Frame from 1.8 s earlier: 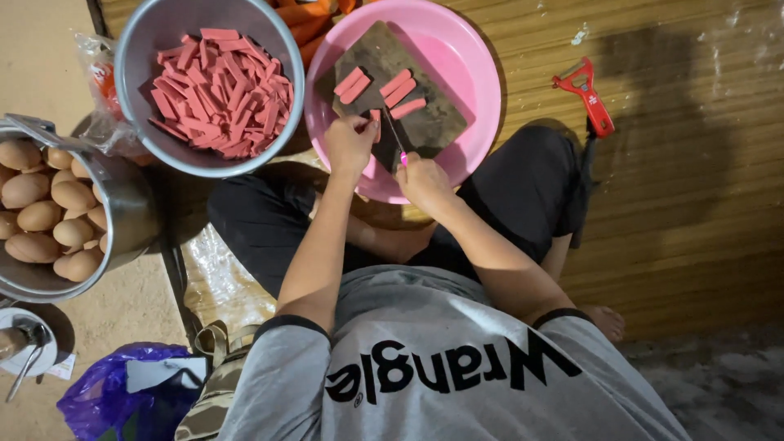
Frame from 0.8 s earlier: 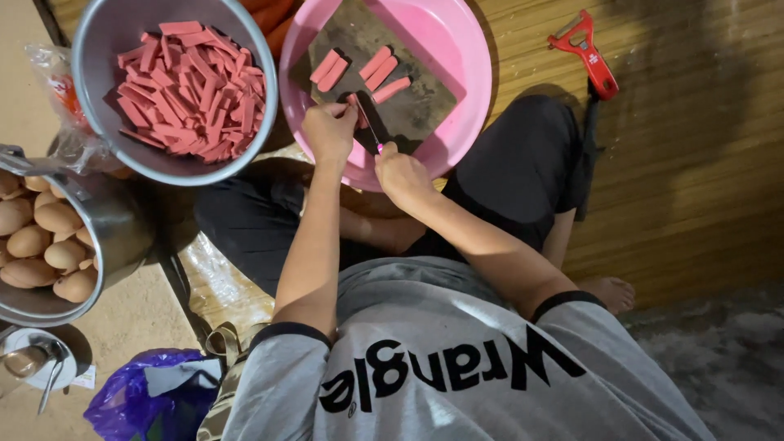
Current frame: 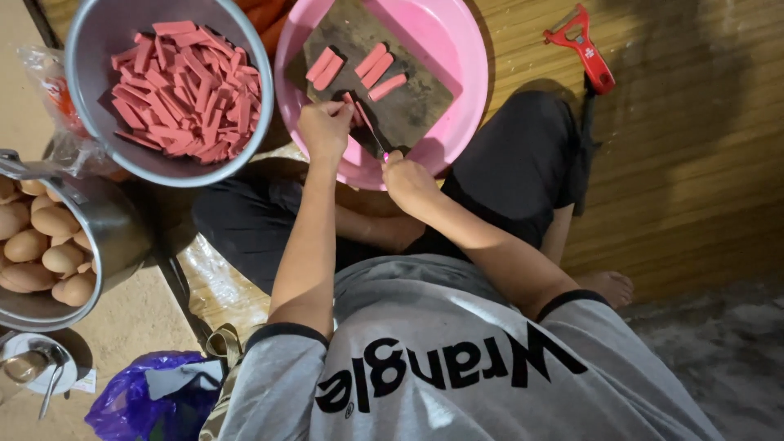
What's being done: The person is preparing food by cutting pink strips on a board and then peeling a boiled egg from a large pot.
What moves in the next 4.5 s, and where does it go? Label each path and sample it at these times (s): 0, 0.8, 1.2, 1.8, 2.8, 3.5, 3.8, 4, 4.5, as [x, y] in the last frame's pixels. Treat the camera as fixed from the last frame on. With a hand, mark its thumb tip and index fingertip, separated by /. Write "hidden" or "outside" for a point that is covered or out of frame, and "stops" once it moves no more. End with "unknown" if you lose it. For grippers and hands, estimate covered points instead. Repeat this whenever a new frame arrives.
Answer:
pink-handled knife: [374, 135] [361, 125] [368, 133] [392, 103] [360, 131] [357, 132] [358, 131] [357, 126] [367, 142]
pink sausage piece: [328, 72] [328, 72] [328, 72] [325, 69] [343, 114] stops
left hand: [349, 110]/[348, 106] [343, 112]/[344, 106] [345, 108]/[345, 104] [325, 77]/[322, 76] [335, 118]/[334, 116] [339, 116]/[339, 113] stops
right hand: [386, 164]/[395, 170] [370, 144]/[376, 153] [376, 156]/[388, 163] [402, 123]/[405, 146] [370, 155]/[381, 160] [368, 156]/[378, 163] [368, 154]/[377, 161] [367, 149]/[375, 156] [378, 164]/[388, 171]

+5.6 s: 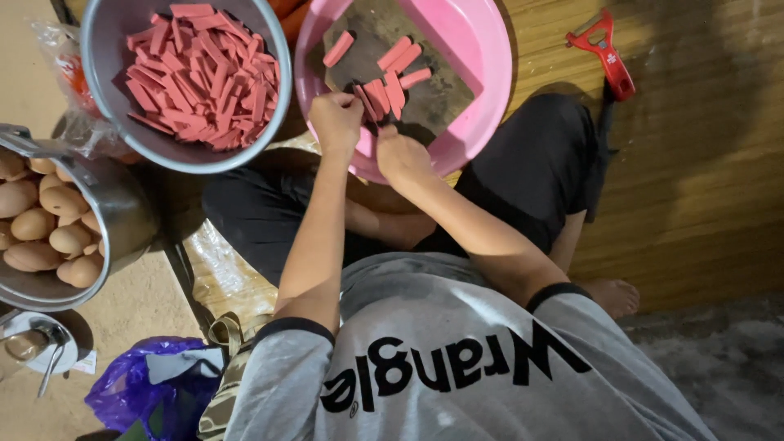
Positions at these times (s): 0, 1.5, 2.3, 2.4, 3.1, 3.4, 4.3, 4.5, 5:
pink-handled knife: [374, 120] [378, 118] [374, 114] [380, 129] [377, 123] [374, 115] [393, 123] [403, 112] [373, 117]
pink sausage piece: [338, 49] [365, 108] [367, 103] [367, 108] [366, 106] [364, 104] hidden hidden hidden
pink sausage piece: [393, 53] [393, 53] [393, 53] [393, 53] [393, 53] [393, 53] [407, 57] [408, 55] [353, 52]
left hand: [356, 103]/[356, 100] [357, 108]/[359, 107] [362, 105]/[359, 101] [362, 107]/[359, 103] [360, 106]/[360, 102] [360, 105]/[359, 99] [391, 64]/[385, 59] [397, 68]/[392, 53] [354, 57]/[348, 57]
right hand: [389, 139]/[391, 146] [387, 149]/[395, 153] [385, 138]/[389, 146] [391, 147]/[396, 155] [387, 149]/[394, 157] [382, 137]/[385, 145] [407, 141]/[415, 160] [416, 137]/[425, 154] [386, 144]/[396, 150]

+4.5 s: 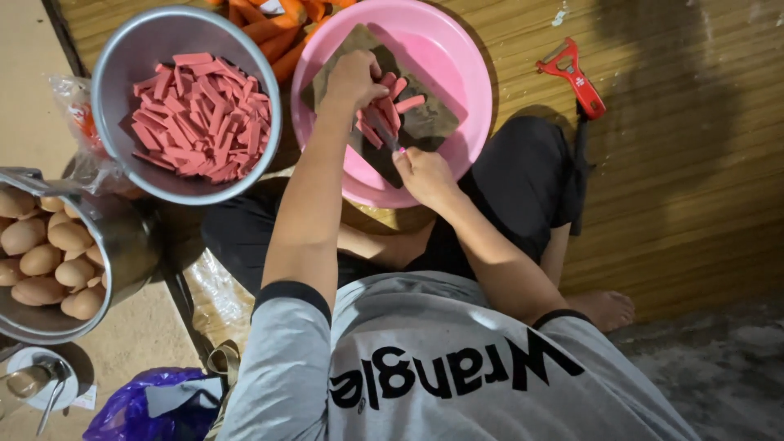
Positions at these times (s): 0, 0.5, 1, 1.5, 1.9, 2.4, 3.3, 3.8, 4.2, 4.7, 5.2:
pink-handled knife: [386, 134] [359, 141] [369, 142] [368, 140] [366, 138] [370, 150] [361, 143] [372, 149] [380, 151] [375, 138] [369, 139]
pink sausage piece: [385, 82] [335, 80] [353, 128] [354, 127] [351, 125] [354, 129] [353, 128] [359, 128] hidden hidden hidden
pink sausage piece: [397, 88] [397, 88] [397, 88] [397, 88] [397, 88] [397, 88] [397, 88] [397, 88] [398, 89] [353, 121] [351, 126]
left hand: [379, 95]/[374, 83] [337, 88]/[332, 87] [351, 130]/[348, 127] [353, 131]/[349, 128] [351, 131]/[348, 129] [351, 132]/[349, 129] [348, 133]/[349, 129] [351, 128]/[351, 128] [399, 96]/[386, 91] [350, 118]/[348, 119] [350, 123]/[347, 123]
right hand: [399, 156]/[409, 172] [373, 165]/[383, 170] [376, 167]/[387, 172] [374, 172]/[380, 176] [373, 164]/[376, 171] [382, 172]/[386, 179] [370, 163]/[371, 169] [386, 172]/[394, 179] [382, 169]/[394, 172] [384, 162]/[395, 166] [376, 163]/[389, 168]

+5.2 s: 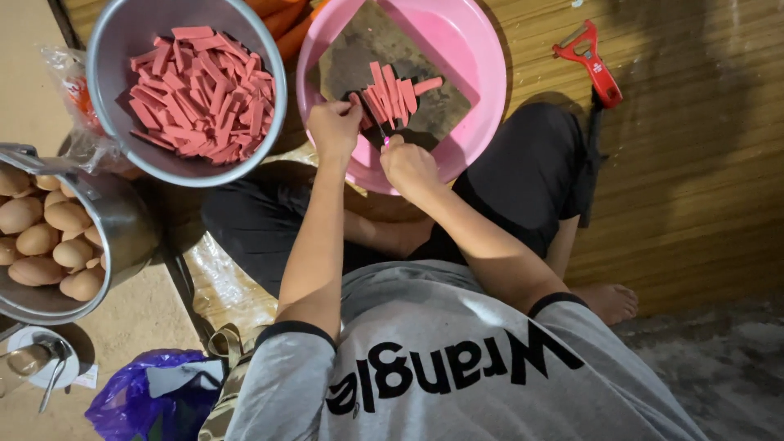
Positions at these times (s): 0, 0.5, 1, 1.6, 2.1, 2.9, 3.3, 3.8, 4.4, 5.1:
pink-handled knife: [377, 124] [377, 127] [375, 135] [382, 141] [374, 131] [380, 137] [383, 137] [384, 131] [385, 124] [386, 119]
pink sausage piece: [426, 86] [426, 86] [426, 86] [426, 86] [426, 86] [426, 86] [426, 86] [436, 71] [358, 65] [364, 108]
left hand: [358, 107]/[355, 107] [356, 114]/[356, 110] [355, 117]/[357, 114] [355, 115]/[353, 113] [356, 116]/[357, 112] [356, 115]/[356, 109] [355, 105]/[357, 106] [437, 71]/[436, 64] [352, 65]/[361, 61] [363, 107]/[356, 96]
right hand: [384, 150]/[396, 155] [383, 152]/[394, 156] [381, 155]/[392, 161] [393, 163]/[402, 170] [380, 154]/[392, 159] [390, 158]/[399, 166] [390, 157]/[398, 168] [386, 164]/[390, 153] [390, 149]/[399, 153] [389, 140]/[398, 148]

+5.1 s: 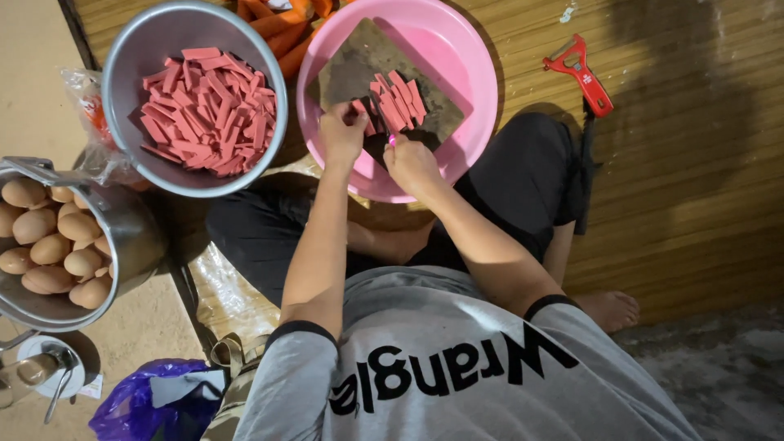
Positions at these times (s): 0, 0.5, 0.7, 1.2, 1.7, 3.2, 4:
pink-handled knife: [386, 126] [383, 128] [375, 132] [371, 136] [371, 134] [369, 134] [377, 149]
right hand: [388, 147]/[398, 155] [388, 154]/[399, 156] [381, 157]/[393, 160] [379, 160]/[390, 165] [381, 158]/[391, 164] [380, 154]/[385, 162] [390, 168]/[397, 173]

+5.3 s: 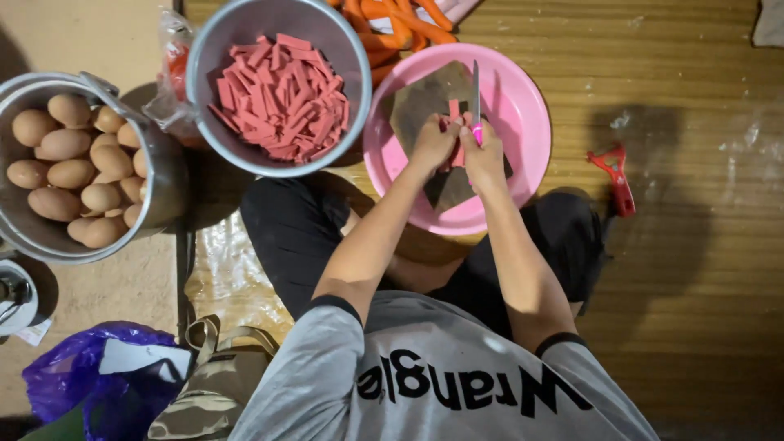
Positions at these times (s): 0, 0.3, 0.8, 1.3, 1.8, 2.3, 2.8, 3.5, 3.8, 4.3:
pink-handled knife: [477, 108] [388, 53] [520, 122] [548, 157] [612, 108] [659, 70] [527, 151] stops
pink plastic basin: [457, 138] [457, 138] [457, 138] [457, 138] [492, 131] [599, 57] [554, 77] stops
dark cutting board: [448, 137] [448, 137] [448, 137] [448, 137] [486, 127] [587, 57] [544, 74] stops
grey-blue bowl of pink strips: [278, 86] [278, 86] [278, 86] [278, 86] [278, 86] [278, 86] [278, 86] [270, 80] [263, 81] [263, 81]
metal pot of eggs: [69, 168] [69, 168] [69, 168] [69, 168] [69, 168] [69, 168] [69, 168] [69, 168] [100, 180] [111, 203]
bunch of cut pink strips: [456, 132] [375, 75] hidden hidden hidden hidden hidden hidden hidden hidden
left hand: [458, 120]/[451, 123] [367, 67]/[365, 60] [407, 128]/[404, 100] [263, 142]/[257, 143] [429, 190]/[423, 181] [519, 142]/[519, 121] [314, 186]/[323, 174] [151, 245]/[153, 237] [15, 240]/[29, 249] [4, 260]/[28, 249]
right hand: [460, 127]/[463, 115] [388, 74]/[389, 57] [505, 140]/[510, 149] [551, 157]/[551, 171] [590, 123]/[587, 134] [651, 103]/[672, 90] [555, 74]/[555, 67] [342, 84]/[366, 48] [166, 122]/[173, 105] [163, 158]/[173, 166]

